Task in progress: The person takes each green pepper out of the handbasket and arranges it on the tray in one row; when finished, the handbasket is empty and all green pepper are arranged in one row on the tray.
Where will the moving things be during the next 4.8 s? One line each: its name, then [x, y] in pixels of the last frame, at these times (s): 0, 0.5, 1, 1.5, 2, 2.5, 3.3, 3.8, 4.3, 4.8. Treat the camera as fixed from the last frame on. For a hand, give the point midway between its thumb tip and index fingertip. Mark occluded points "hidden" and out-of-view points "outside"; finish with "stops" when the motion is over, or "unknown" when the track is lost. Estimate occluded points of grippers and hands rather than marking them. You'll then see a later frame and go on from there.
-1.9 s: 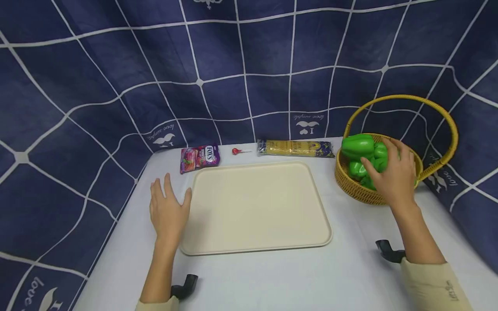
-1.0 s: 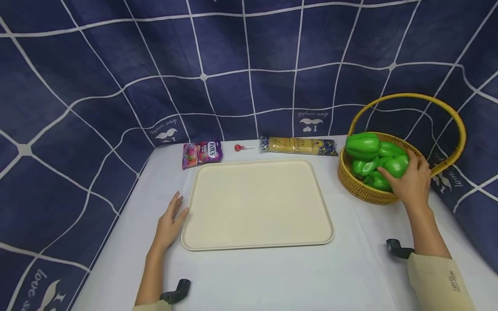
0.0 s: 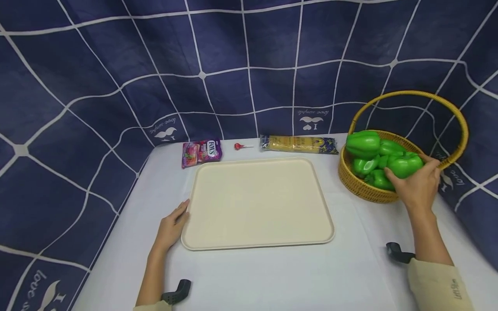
green bell pepper: [405, 165] [382, 159] [313, 156] [252, 160] [235, 172] [218, 176] [198, 176] stops
right hand: [410, 162] [385, 155] [310, 154] [248, 158] [230, 172] [214, 176] [197, 174] [194, 176] [194, 176] [198, 174]

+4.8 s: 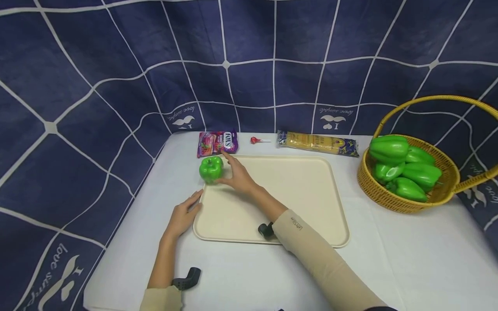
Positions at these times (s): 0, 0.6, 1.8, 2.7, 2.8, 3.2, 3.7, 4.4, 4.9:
green bell pepper: [388, 148] [388, 148] [389, 149] [366, 148] [354, 146] [298, 145] [262, 160] [239, 168] [234, 168]
right hand: [215, 165] [287, 149] [401, 146] [369, 142] [355, 141] [296, 142] [256, 159] [233, 166] [228, 166]

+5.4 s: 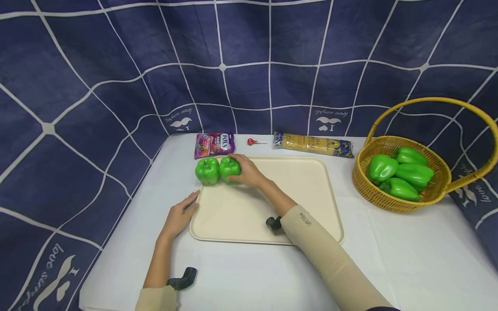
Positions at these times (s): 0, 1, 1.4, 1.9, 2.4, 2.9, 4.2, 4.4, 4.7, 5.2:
green bell pepper: [402, 189] [402, 189] [402, 189] [402, 189] [399, 188] [400, 188] [378, 166] [358, 160] [319, 158] [274, 168]
right hand: [224, 167] [256, 165] [313, 167] [392, 168] [398, 178] [395, 184] [386, 164] [366, 159] [324, 157] [277, 163]

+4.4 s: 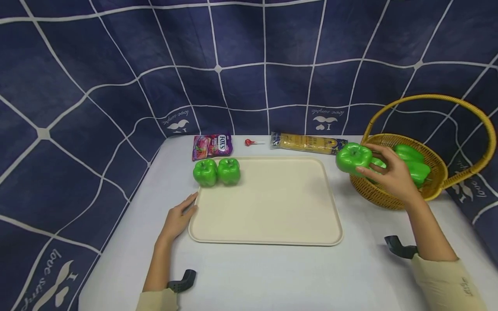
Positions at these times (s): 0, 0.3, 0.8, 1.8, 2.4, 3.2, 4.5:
green bell pepper: [354, 159] [315, 158] [271, 168] [268, 172] [254, 171] stops
right hand: [362, 158] [320, 156] [275, 163] [272, 167] [256, 165] [253, 165] [326, 160]

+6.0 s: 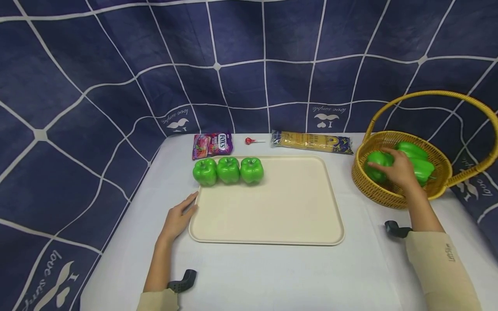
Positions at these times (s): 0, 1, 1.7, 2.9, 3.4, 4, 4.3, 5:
green bell pepper: [379, 165] [379, 167] [372, 157] [291, 167] [285, 170] [278, 170] stops
right hand: [378, 154] [381, 157] [377, 148] [292, 166] [286, 168] [280, 168] stops

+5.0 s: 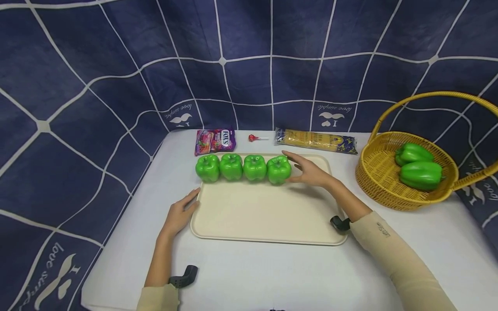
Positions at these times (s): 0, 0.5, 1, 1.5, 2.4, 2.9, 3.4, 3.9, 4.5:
green bell pepper: [421, 175] [421, 175] [421, 175] [413, 171] [402, 173] [386, 167] [386, 167] [389, 164] [380, 157]
right hand: [282, 167] [295, 170] [345, 167] [405, 159] [405, 168] [394, 166] [392, 167] [395, 160] [385, 154]

